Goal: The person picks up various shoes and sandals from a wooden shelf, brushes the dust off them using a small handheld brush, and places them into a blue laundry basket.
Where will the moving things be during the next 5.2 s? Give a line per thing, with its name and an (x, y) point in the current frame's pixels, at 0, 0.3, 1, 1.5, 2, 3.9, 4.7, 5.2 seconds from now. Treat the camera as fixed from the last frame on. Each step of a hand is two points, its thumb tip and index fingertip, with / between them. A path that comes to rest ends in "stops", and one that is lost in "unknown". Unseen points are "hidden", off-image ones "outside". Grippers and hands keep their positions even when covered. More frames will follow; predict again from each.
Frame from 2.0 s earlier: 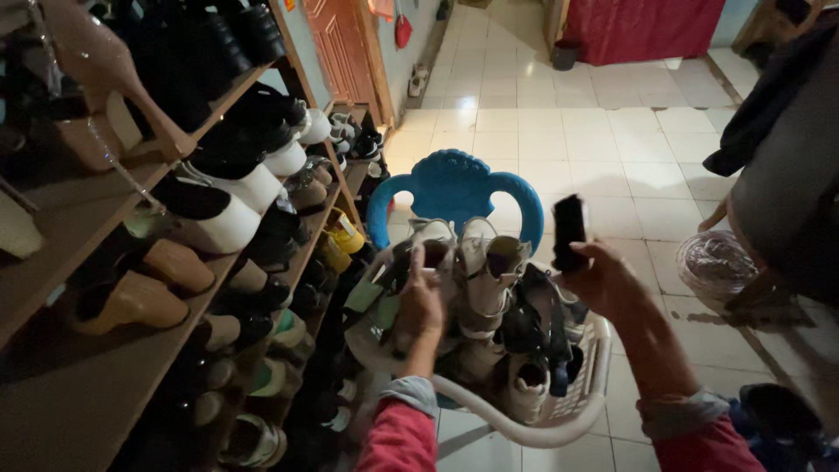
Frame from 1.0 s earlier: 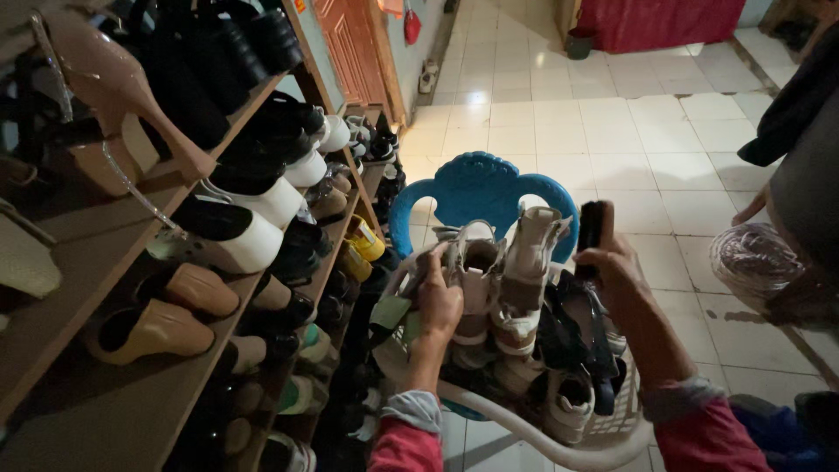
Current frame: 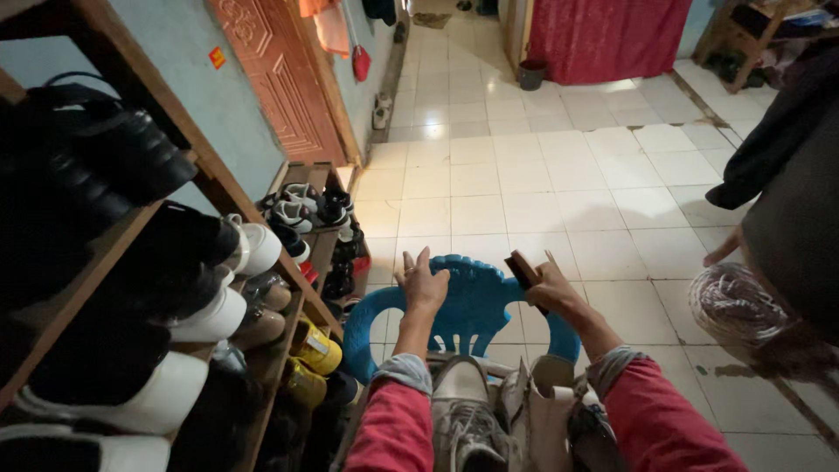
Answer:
wooden shoe brush: (526, 275) (525, 276) (574, 242) (627, 250) (647, 252) (491, 292) (384, 398) (319, 406)
white lace-up ankle boot: (465, 420) (465, 420) (465, 420) (465, 420) (465, 420) (435, 296) (324, 409) (329, 400)
blue plastic chair: (469, 299) (478, 294) (515, 257) (559, 251) (574, 242) stops
left hand: (447, 273)/(426, 250) (464, 268)/(454, 252) (512, 228)/(508, 218) (562, 227)/(560, 212) (554, 265)/(533, 239) (406, 337)/(383, 336) outside/(217, 471) outside
right hand: (527, 297)/(532, 287) (534, 300)/(537, 279) (575, 267)/(589, 250) (623, 272)/(640, 258) (637, 269)/(644, 263) (525, 332)/(535, 299) (390, 412)/(386, 374) (351, 424)/(332, 391)

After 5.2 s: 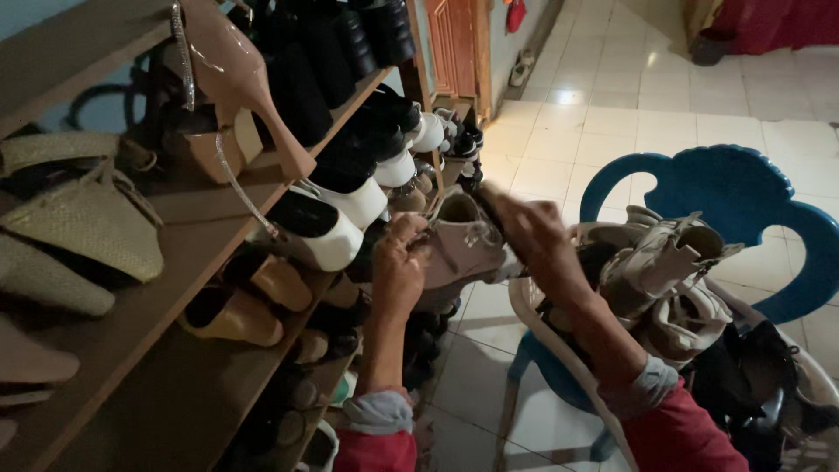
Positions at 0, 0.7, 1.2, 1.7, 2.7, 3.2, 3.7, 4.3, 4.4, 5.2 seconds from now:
wooden shoe brush: (496, 205) (532, 201) (487, 201) (444, 231) (483, 191) (509, 220) (508, 213) (518, 267) (559, 267) (569, 186)
white lace-up ankle boot: (463, 249) (484, 259) (490, 249) (457, 220) (450, 216) (432, 209) (435, 184) (438, 165) (453, 172) (487, 221)
left hand: (423, 247)/(428, 234) (444, 248)/(458, 228) (470, 228)/(452, 191) (418, 244)/(413, 226) (405, 235)/(406, 212) (376, 212)/(379, 188) (383, 200)/(386, 182) (370, 185)/(359, 160) (360, 189)/(355, 165) (407, 247)/(406, 227)
right hand: (516, 222)/(507, 196) (541, 207)/(523, 199) (503, 209)/(498, 203) (462, 270)/(452, 235) (489, 220)/(470, 195) (512, 245)/(499, 220) (523, 249)/(503, 213) (529, 291)/(509, 248) (557, 272)/(555, 238) (583, 184)/(568, 177)

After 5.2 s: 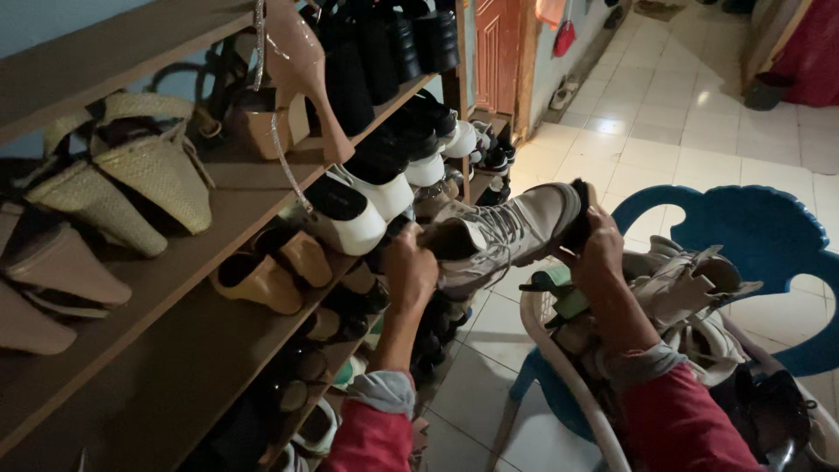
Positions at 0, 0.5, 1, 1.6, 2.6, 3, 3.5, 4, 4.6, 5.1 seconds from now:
wooden shoe brush: (581, 214) (571, 221) (569, 186) (540, 215) (505, 205) (458, 272) (451, 219) (446, 245) (525, 118) (494, 85)
white lace-up ankle boot: (498, 236) (455, 244) (452, 248) (482, 224) (451, 193) (453, 190) (447, 167) (450, 173) (472, 87) (435, 64)
left hand: (420, 247)/(423, 229) (387, 243)/(385, 225) (382, 245)/(377, 236) (407, 233)/(414, 218) (375, 219)/(387, 206) (375, 214)/(385, 197) (384, 208)/(392, 196) (388, 187)/(400, 183) (396, 93)/(398, 95) (435, 97)/(430, 88)
right hand: (594, 213)/(580, 204) (556, 235)/(551, 205) (578, 207)/(559, 176) (542, 252)/(540, 232) (512, 250)/(497, 230) (470, 285)/(459, 271) (460, 257)/(455, 251) (474, 286)/(454, 275) (485, 174)/(498, 134) (460, 140)/(470, 109)

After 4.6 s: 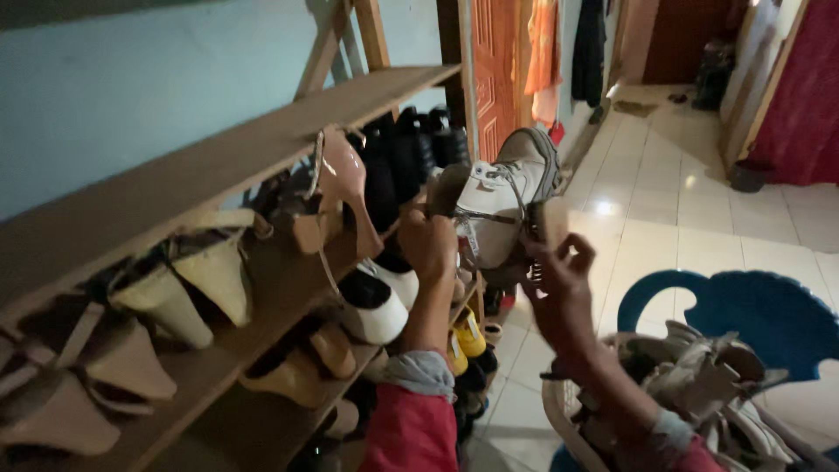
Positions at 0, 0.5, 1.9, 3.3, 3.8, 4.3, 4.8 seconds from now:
wooden shoe brush: (551, 229) (518, 198) (402, 10) hidden (714, 305) (585, 288) (586, 325)
white lace-up ankle boot: (498, 199) (465, 182) (352, 47) hidden hidden hidden hidden
white lace-up ankle boot: (695, 378) (695, 378) hidden (691, 380) (673, 307) (553, 323) (516, 336)
left hand: (431, 206)/(430, 206) (467, 210)/(461, 201) (365, 82)/(356, 80) (690, 405)/(667, 366) (684, 355)/(639, 310) (521, 329)/(514, 320) (470, 314)/(471, 317)
right hand: (516, 278)/(527, 243) (488, 244)/(497, 218) (369, 40)/(384, 27) (721, 393)/(731, 401) (695, 319)/(694, 309) (576, 299)/(581, 289) (578, 345)/(572, 314)

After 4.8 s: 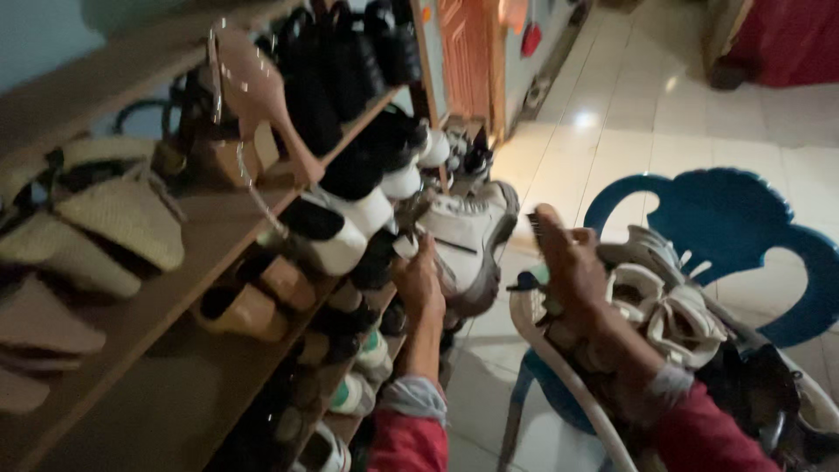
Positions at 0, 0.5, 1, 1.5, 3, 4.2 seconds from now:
wooden shoe brush: (541, 229) (529, 190) (467, 259) (523, 204) (536, 219) (497, 216)
white lace-up ankle boot: (465, 245) (470, 246) (456, 255) (451, 247) (442, 256) (497, 280)
left hand: (427, 230)/(430, 234) (438, 228)/(440, 231) (424, 230)/(428, 256) (396, 230)/(393, 228) (391, 217)/(390, 206) (489, 217)/(451, 190)
right hand: (533, 250)/(527, 219) (534, 216)/(536, 184) (488, 313)/(460, 293) (521, 243)/(517, 213) (527, 227)/(532, 200) (498, 219)/(494, 232)

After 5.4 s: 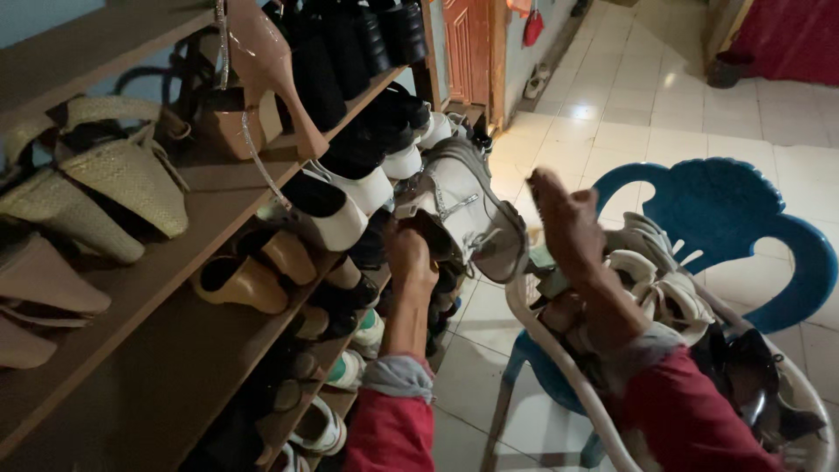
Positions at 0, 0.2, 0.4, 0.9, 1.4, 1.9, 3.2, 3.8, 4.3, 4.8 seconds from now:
wooden shoe brush: (540, 194) (480, 195) (538, 186) (460, 187) (502, 219) (480, 232) (500, 205) (445, 300) (498, 214) (526, 197)
white lace-up ankle boot: (465, 212) (466, 198) (469, 225) (466, 238) (445, 187) (441, 168) (465, 248) (454, 213) (469, 203) (482, 215)
left hand: (412, 220)/(421, 211) (419, 215)/(427, 201) (428, 220)/(436, 198) (446, 234)/(448, 202) (404, 197)/(403, 183) (393, 183)/(392, 168) (427, 220)/(420, 229) (402, 216)/(413, 218) (415, 203)/(421, 203) (427, 217)/(434, 208)
right hand: (536, 196)/(525, 176) (504, 228)/(498, 195) (534, 198)/(531, 181) (501, 187)/(472, 172) (508, 245)/(507, 209) (485, 269)/(482, 235) (517, 226)/(516, 196) (471, 304)/(462, 283) (495, 250)/(496, 217) (532, 225)/(537, 195)

